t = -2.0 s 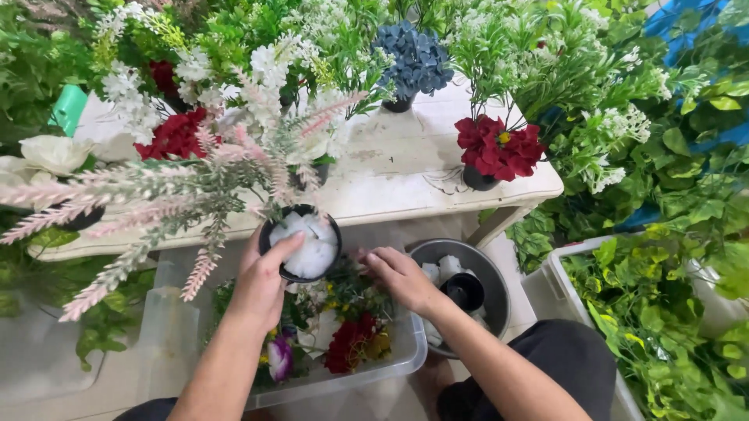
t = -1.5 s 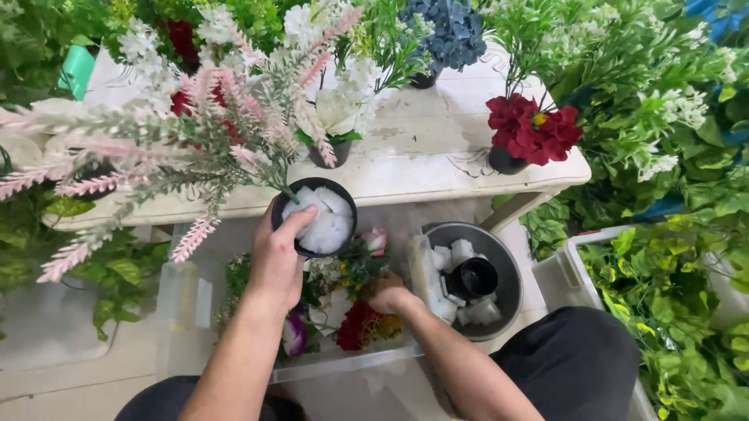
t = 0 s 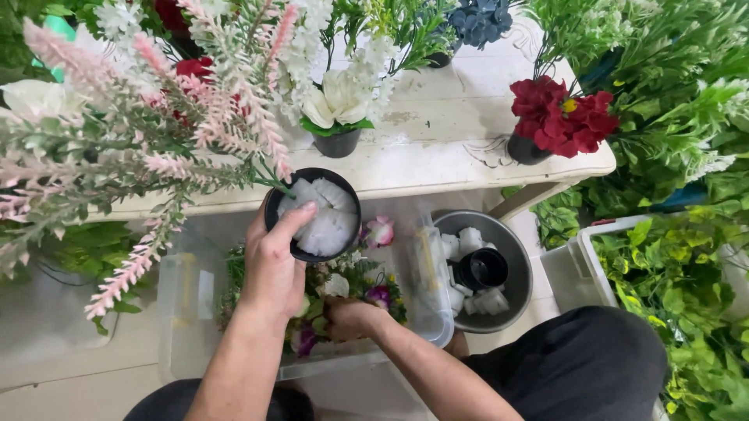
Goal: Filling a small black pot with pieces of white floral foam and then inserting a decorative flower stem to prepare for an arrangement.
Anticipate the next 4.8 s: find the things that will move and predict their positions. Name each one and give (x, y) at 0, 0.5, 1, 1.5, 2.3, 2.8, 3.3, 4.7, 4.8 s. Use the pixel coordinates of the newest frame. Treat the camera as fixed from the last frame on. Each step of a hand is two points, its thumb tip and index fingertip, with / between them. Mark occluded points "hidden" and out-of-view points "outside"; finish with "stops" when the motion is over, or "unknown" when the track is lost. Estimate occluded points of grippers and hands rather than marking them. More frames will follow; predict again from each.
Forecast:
loose red artificial flower head: (359, 317) (359, 317) (338, 322) (368, 246) stops
pale green artificial rose: hidden (353, 277) (353, 277) (353, 277) (354, 298) (355, 312) (388, 289) stops
left hand: (313, 203)/(304, 184) (312, 202)/(303, 182) (307, 200)/(298, 178) (303, 201)/(294, 180) (299, 204)/(293, 182) (299, 202)/(291, 180) (298, 198)/(292, 177) (294, 197)/(291, 179) (289, 198)/(287, 182)
right hand: (338, 327)/(341, 325) (363, 302)/(383, 294) (348, 338)/(350, 318) (381, 246)/(381, 248) (348, 285)/(351, 277) (337, 295)/(349, 296) (313, 310)/(314, 300) (361, 325)/(369, 310) (362, 319)/(369, 306)

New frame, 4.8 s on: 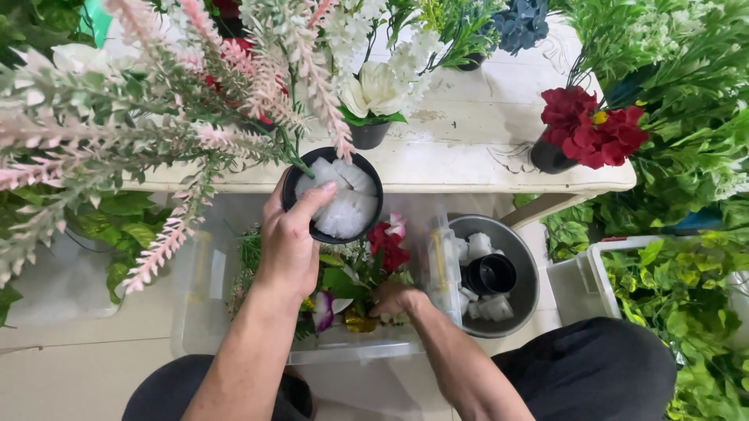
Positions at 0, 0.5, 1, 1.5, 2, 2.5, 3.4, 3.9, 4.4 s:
small black pot with white foam and pink flower stem: (332, 195) (333, 194) (332, 192) (327, 191) (310, 187) (304, 185) (276, 187) (261, 182) (273, 185)
left hand: (325, 182)/(320, 168) (330, 186)/(322, 166) (328, 185)/(319, 166) (325, 178)/(317, 158) (309, 175)/(297, 153) (302, 175)/(290, 151) (273, 176)/(260, 152) (253, 177)/(241, 153) (267, 176)/(251, 147)
right hand: (367, 314)/(375, 302) (384, 268)/(383, 265) (381, 270)/(385, 262) (325, 306)/(322, 298) (302, 324)/(294, 305) (381, 256)/(379, 259) (294, 295)/(297, 289) (286, 298)/(290, 287) (405, 242)/(416, 256)

